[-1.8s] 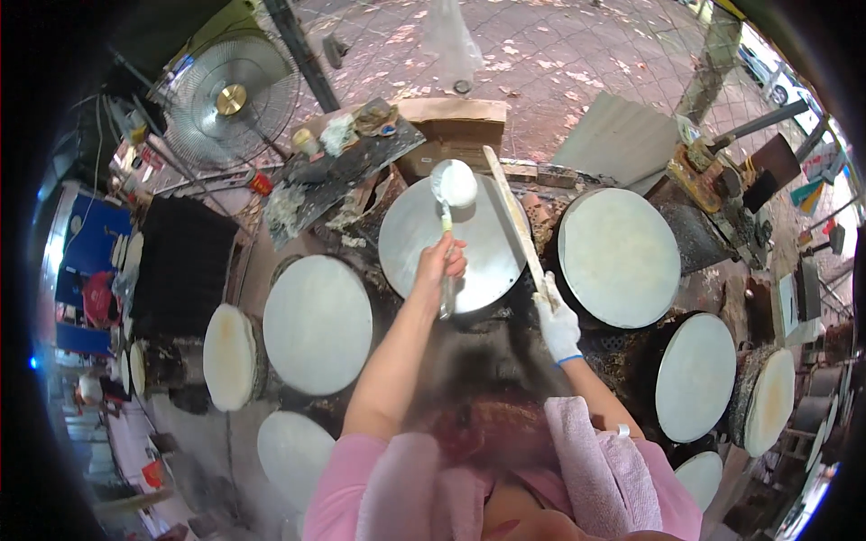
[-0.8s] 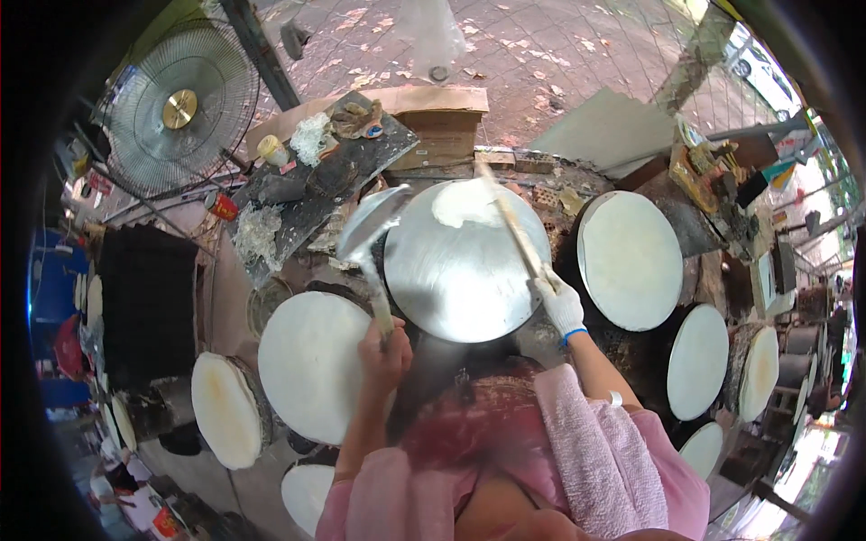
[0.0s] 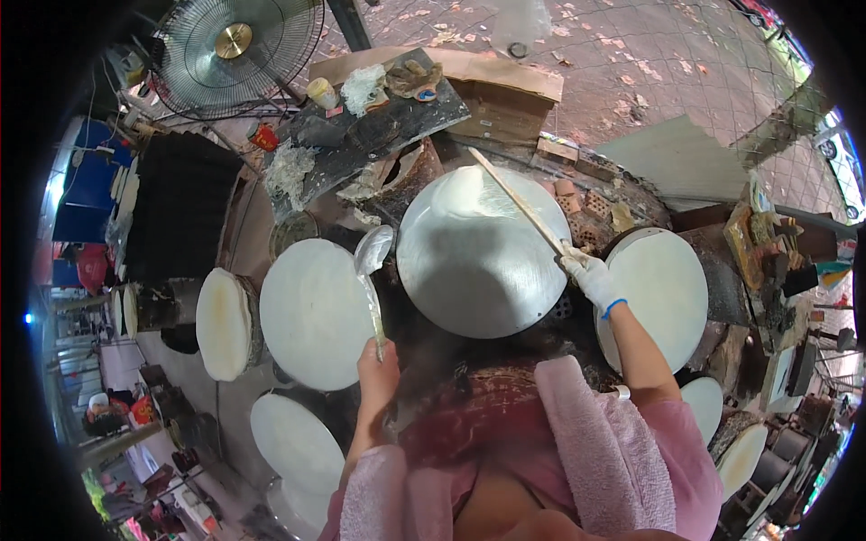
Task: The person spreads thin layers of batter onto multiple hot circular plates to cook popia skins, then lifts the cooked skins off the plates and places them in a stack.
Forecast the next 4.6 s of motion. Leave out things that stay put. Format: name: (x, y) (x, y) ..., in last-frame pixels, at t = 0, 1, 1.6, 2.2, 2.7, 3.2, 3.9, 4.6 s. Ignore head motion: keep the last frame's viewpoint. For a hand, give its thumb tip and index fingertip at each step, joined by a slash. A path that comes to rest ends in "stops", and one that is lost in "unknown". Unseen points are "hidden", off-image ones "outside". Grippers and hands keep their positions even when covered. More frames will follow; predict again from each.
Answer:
metal ladle: (371, 291) (367, 343) (393, 286) (451, 340) (351, 354) (351, 358) (372, 371) (369, 374)
long wooden spreader stick: (522, 210) (479, 267) (493, 227) (520, 283) (490, 276) (518, 264) (517, 278) (521, 183)
left hand: (391, 342)/(393, 351) (395, 383)/(393, 390) (402, 330)/(391, 334) (436, 386)/(431, 383) (364, 397)/(366, 398) (374, 402)/(378, 407) (404, 413)/(406, 417) (398, 415)/(398, 418)
right hand: (557, 268)/(554, 265) (552, 279)/(543, 273) (557, 258)/(552, 251) (541, 340)/(531, 334) (491, 331)/(497, 337) (526, 325)/(529, 335) (557, 332)/(562, 335) (541, 235)/(548, 230)

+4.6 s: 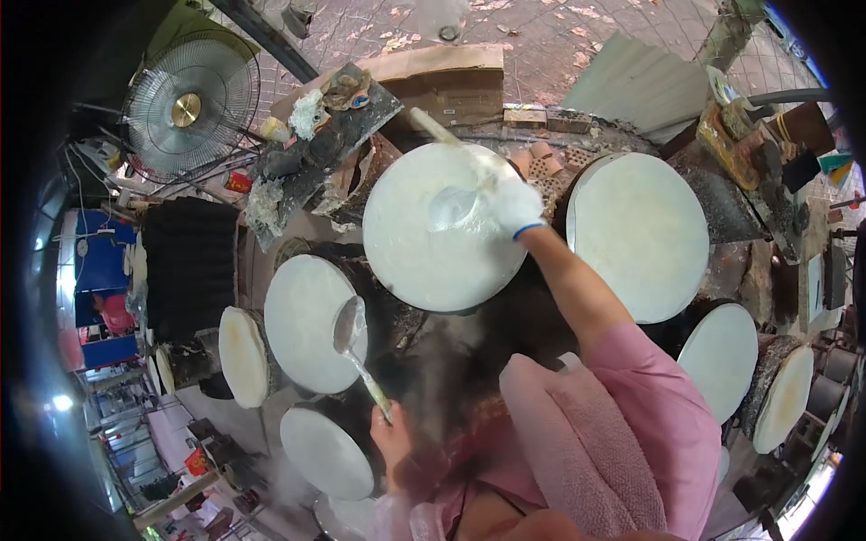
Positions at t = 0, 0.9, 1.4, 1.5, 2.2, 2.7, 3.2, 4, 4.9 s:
metal ladle: (359, 365) (376, 331) (391, 251) (398, 233) (399, 276) (353, 263) (359, 243) (667, 439) (670, 405)
long wooden spreader stick: (460, 151) (511, 240) (477, 245) (483, 259) (459, 255) (465, 244) (482, 305) (678, 446) (759, 448)
thin round popia skin: (696, 478) (696, 478) (696, 478) (696, 478) (696, 478) (696, 478) (696, 478) (696, 478) (804, 442)
left hand: (393, 401)/(394, 404) (411, 377)/(413, 383) (405, 290)/(406, 300) (411, 261)/(411, 271) (412, 281)/(413, 290) (347, 286)/(349, 292) (365, 285)/(368, 297) (638, 447)/(640, 460) (646, 424)/(649, 431)
right hand: (494, 194)/(504, 188) (533, 272)/(526, 262) (524, 296)/(525, 281) (535, 316)/(539, 299) (498, 317)/(502, 303) (480, 307)/(484, 295) (488, 368)/(502, 348) (656, 477)/(677, 474) unknown

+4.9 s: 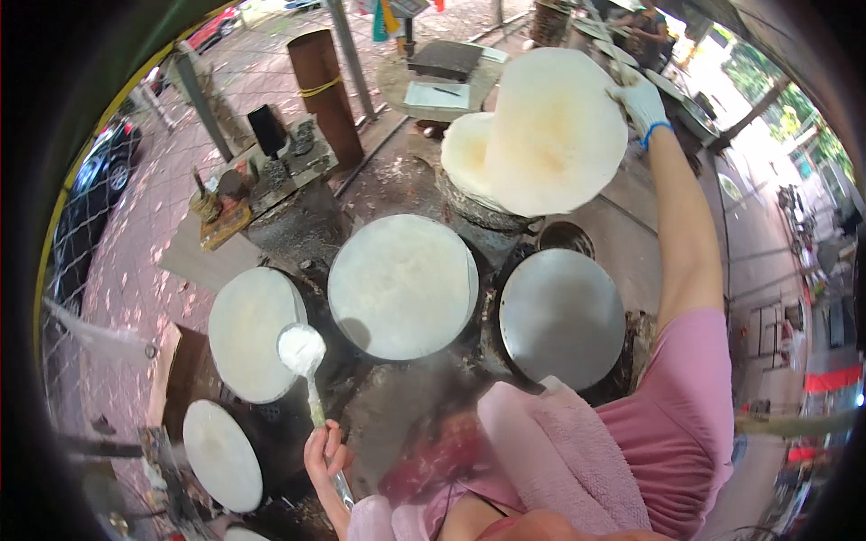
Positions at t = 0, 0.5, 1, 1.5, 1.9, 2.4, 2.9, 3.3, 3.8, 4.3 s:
metal ladle: (314, 398) (360, 491) outside outside outside outside outside outside (549, 509) (604, 317)
long wooden spreader stick: (564, 202) (589, 147) (523, 185) (459, 540) outside outside outside (488, 483) (608, 389) (617, 316)
thin round popia skin: (556, 131) (503, 163) (509, 160) stops
left hand: (320, 426)/(335, 423) (377, 525)/(387, 509) outside outside outside outside outside outside (548, 523)/(558, 520) (607, 329)/(606, 333)
right hand: (612, 95)/(618, 87) (562, 173)/(567, 173) (532, 230)/(536, 213) (517, 514)/(486, 518) (536, 533)/(507, 536) (578, 536)/(567, 528) outside (551, 476)/(538, 467) (630, 435)/(628, 417) (629, 370)/(635, 350)

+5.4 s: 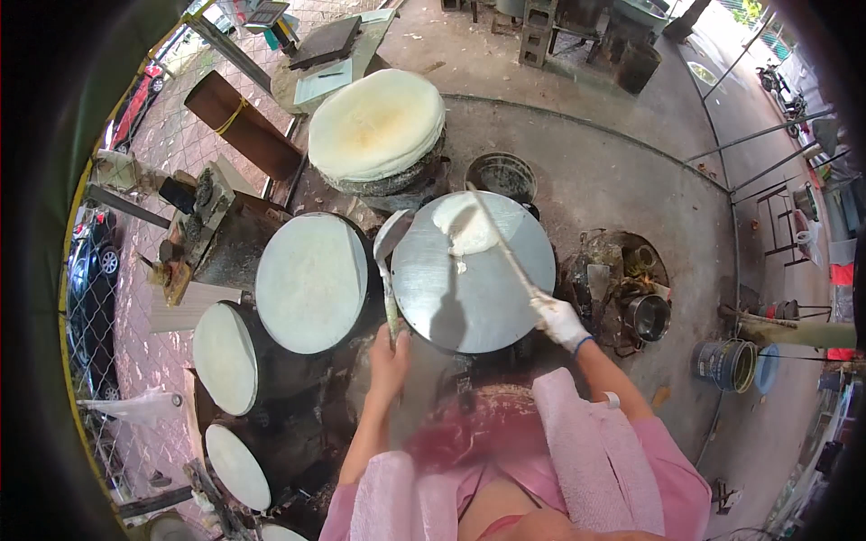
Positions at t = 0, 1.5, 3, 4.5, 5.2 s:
metal ladle: (387, 281) (378, 394) (453, 368) (416, 420) (422, 415)
long wooden spreader stick: (506, 249) (476, 238) (514, 295) (510, 283) (508, 243)
left hand: (404, 330)/(404, 324) (411, 418)/(414, 425) (462, 405)/(456, 402) (454, 443)/(455, 445) (458, 442)/(460, 444)
right hand: (538, 303)/(535, 296) (538, 256)/(526, 250) (539, 345)/(532, 350) (557, 312)/(560, 311) (555, 303)/(552, 280)

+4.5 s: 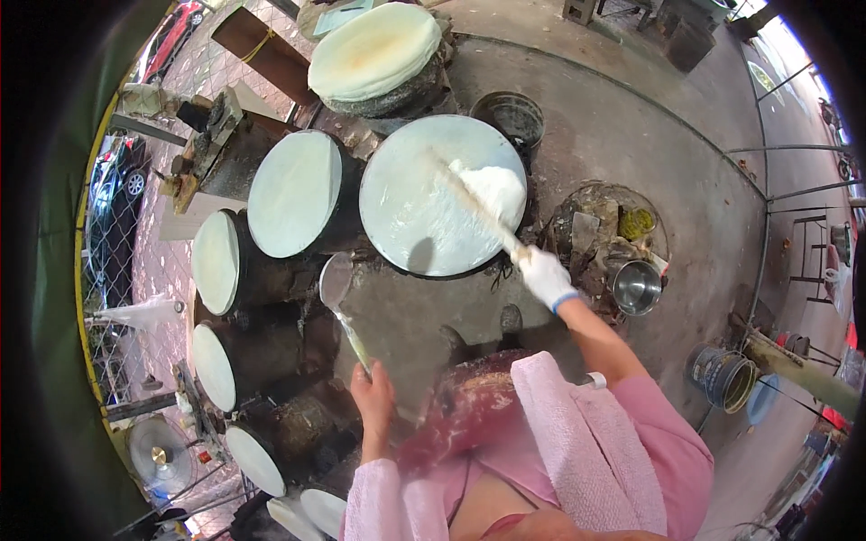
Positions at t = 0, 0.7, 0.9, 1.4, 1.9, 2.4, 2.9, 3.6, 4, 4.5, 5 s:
metal ladle: (348, 329) (357, 325) (368, 272) (449, 166) (455, 219) (355, 239) (218, 326) (179, 344) (175, 318) (172, 282) (180, 260)
long wooden spreader stick: (480, 212) (480, 169) (505, 212) (533, 236) (474, 218) (494, 245) (278, 218) (177, 207) (193, 103) (299, 68) (321, 93)
thin round popia skin: (215, 261) (215, 261) (215, 261) (215, 261) (215, 261) (215, 261) (215, 261) (200, 269) (241, 175) (334, 43) (367, 53)
left hand: (380, 361)/(382, 363) (386, 362)/(388, 365) (392, 307)/(392, 315) (456, 183)/(455, 190) (466, 226)/(467, 231) (347, 256)/(355, 261) (224, 338)/(234, 338) (180, 354)/(187, 350) (174, 330)/(182, 324) (168, 295)/(175, 287) (179, 273)/(189, 272)
right hand: (526, 252)/(533, 254) (522, 240)/(524, 216) (536, 272)/(533, 260) (543, 284)/(544, 272) (496, 279)/(488, 281) (532, 275)/(533, 258) (315, 267)/(321, 245) (203, 246)/(200, 226) (226, 119)/(231, 103) (324, 47)/(321, 42) (349, 95)/(344, 75)

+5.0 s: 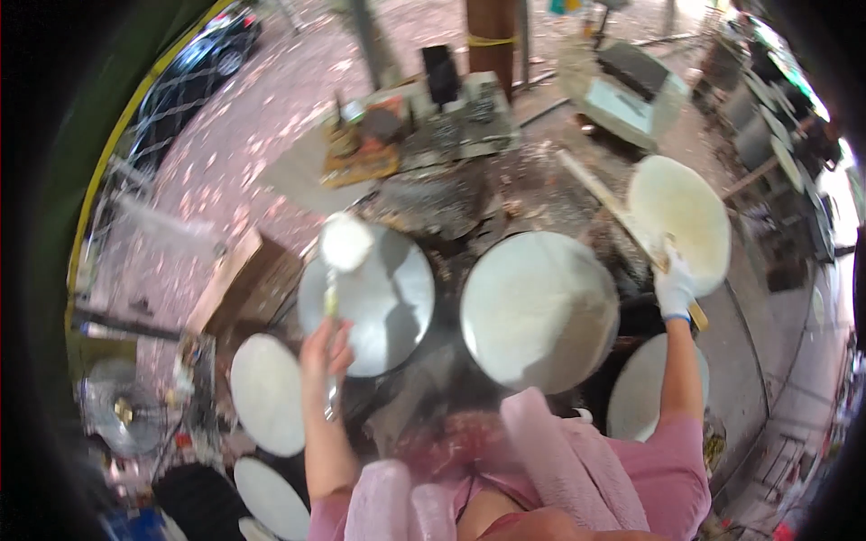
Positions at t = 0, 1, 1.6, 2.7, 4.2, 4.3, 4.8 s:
metal ladle: (333, 298) (295, 325) (289, 370) (300, 385) (275, 389) (279, 397) (287, 405)
long wooden spreader stick: (625, 223) (406, 279) (374, 289) (365, 318) (331, 329) (359, 326) (405, 326)
left hand: (327, 322)/(344, 327) (305, 352)/(305, 348) (307, 400)/(309, 403) (323, 417)/(326, 422) (295, 426)/(298, 425) (297, 433)/(300, 433) (310, 440)/(314, 442)
right hand: (657, 264)/(666, 241) (422, 339)/(431, 329) (418, 319)/(419, 308) (421, 307)/(418, 305) (363, 377)/(375, 375) (382, 374)/(394, 375) (422, 358)/(437, 361)

